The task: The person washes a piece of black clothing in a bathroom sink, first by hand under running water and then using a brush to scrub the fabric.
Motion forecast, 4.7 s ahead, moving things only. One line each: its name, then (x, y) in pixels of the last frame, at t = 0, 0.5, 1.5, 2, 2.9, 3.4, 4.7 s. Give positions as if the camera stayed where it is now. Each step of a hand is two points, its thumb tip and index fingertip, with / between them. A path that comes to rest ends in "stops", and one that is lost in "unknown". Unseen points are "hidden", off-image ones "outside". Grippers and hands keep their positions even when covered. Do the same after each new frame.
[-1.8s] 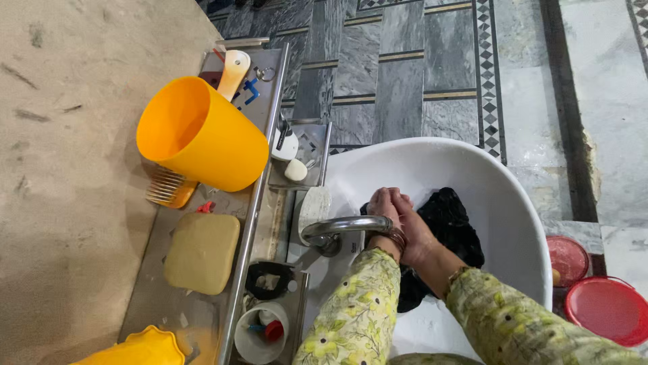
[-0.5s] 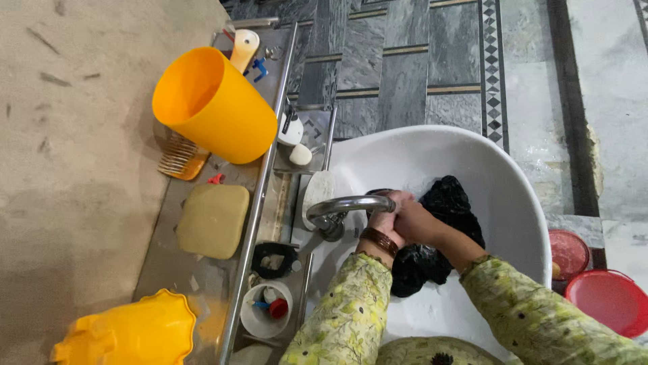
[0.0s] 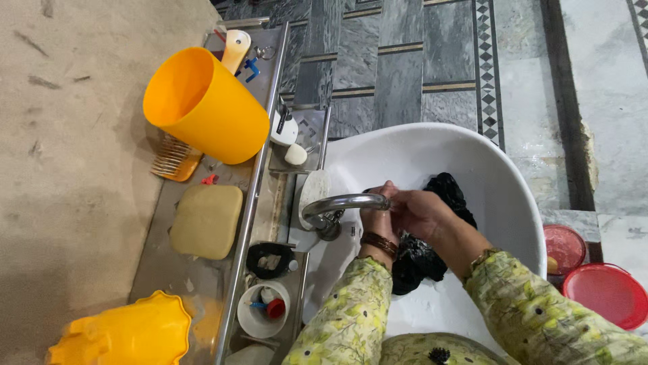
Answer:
black garment: (427, 241) (427, 241) (423, 225) (418, 239) (412, 214) (418, 231) (410, 232)
left hand: (388, 182)/(389, 186) (393, 191)/(403, 193) (402, 209)/(412, 201) (400, 209)/(410, 208) (420, 255)/(403, 240) (410, 254)/(406, 223) (381, 225)/(376, 209)
right hand: (391, 190)/(384, 192) (405, 246)/(406, 249) (426, 262)/(411, 240) (431, 238)/(424, 225) (427, 258)/(445, 235) (434, 261)/(445, 245) (439, 228)/(423, 200)

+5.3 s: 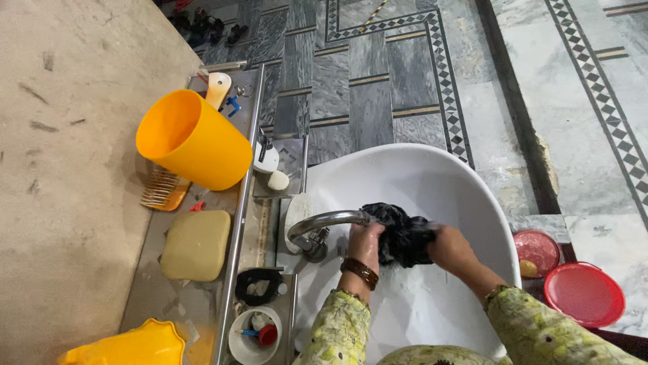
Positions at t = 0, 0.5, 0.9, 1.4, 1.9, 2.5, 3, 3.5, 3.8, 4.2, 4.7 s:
black garment: (402, 235) (395, 232) (402, 244) (398, 237) (394, 230) (395, 235) (392, 238) (399, 235) (396, 240) (380, 233) (403, 222)
left hand: (380, 228)/(373, 222) (364, 209)/(374, 210) (375, 228)/(376, 219) (379, 218)/(389, 221) (359, 214)/(367, 215) (385, 238)/(383, 234) (348, 211)/(355, 211) (378, 226)/(371, 222) (373, 207)/(380, 217) (331, 203)/(330, 200) (389, 237)/(382, 223)
right hand: (432, 242)/(429, 235) (406, 263)/(401, 244) (400, 243)/(391, 229) (414, 233)/(401, 230) (414, 227)/(398, 230) (397, 191)/(386, 181) (394, 258)/(395, 237) (384, 210)/(404, 206) (388, 214)/(394, 204) (414, 232)/(411, 233) (406, 186)/(392, 183)

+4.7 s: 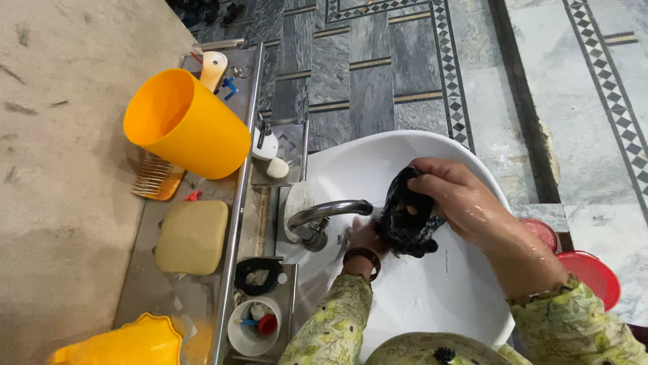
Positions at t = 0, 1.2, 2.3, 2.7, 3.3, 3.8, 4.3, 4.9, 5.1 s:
black garment: (408, 217) (403, 228) (395, 219) (397, 204) (403, 230) (398, 238) (383, 235) (396, 224) (400, 232)
left hand: (392, 231)/(385, 217) (365, 203)/(385, 206) (345, 191)/(376, 189) (415, 216)/(387, 190) (402, 224)/(395, 214) (372, 199)/(373, 205) (356, 200)/(384, 200) (404, 233)/(406, 211) (404, 222)/(396, 203)
right hand: (413, 181)/(399, 178) (427, 224)/(411, 206) (428, 177)/(401, 188) (416, 173)/(380, 195) (374, 194)/(360, 212) (394, 212)/(397, 216) (388, 220)/(383, 219) (396, 240)/(374, 217) (372, 212)/(366, 212)

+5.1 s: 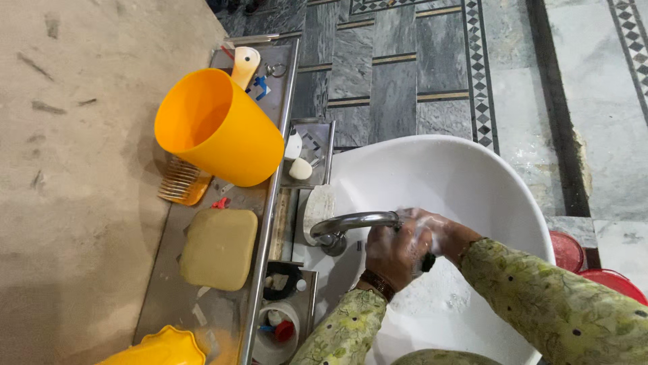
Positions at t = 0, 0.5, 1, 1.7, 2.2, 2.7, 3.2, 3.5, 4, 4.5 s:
black garment: (420, 248) (408, 234) (434, 241) (430, 268) (425, 264) (440, 254) (437, 252) (440, 255) (441, 252) (438, 236)
left hand: (426, 238)/(418, 218) (392, 210)/(392, 219) (367, 206)/(379, 216) (401, 270)/(395, 250) (360, 226)/(369, 217) (414, 279)/(392, 246) (385, 281)/(396, 270) (384, 229)/(381, 230) (396, 242)/(408, 241) (386, 259)/(393, 247)
right hand: (391, 224)/(384, 223) (410, 217)/(396, 224) (457, 234)/(442, 221) (429, 223)/(435, 217) (443, 259)/(445, 265) (454, 208)/(453, 179) (461, 204)/(467, 193) (442, 200)/(435, 211) (487, 191)/(491, 184) (485, 180)/(472, 182)

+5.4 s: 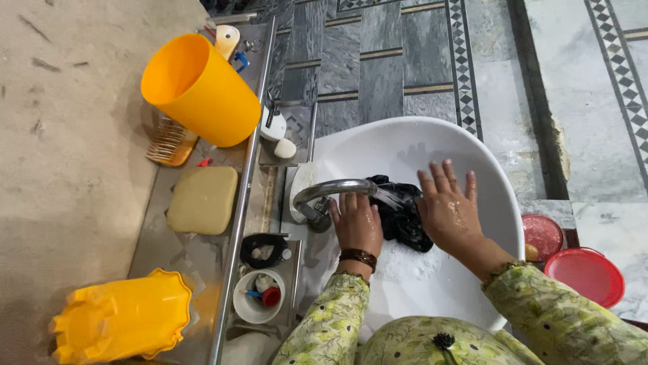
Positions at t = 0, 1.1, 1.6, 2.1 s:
left hand: (375, 206)/(363, 185) (361, 197)/(370, 199) (375, 188)/(392, 187) (392, 226)/(369, 195)
right hand: (422, 199)/(422, 172) (376, 183)/(371, 189) (372, 158)/(378, 180) (423, 220)/(434, 183)

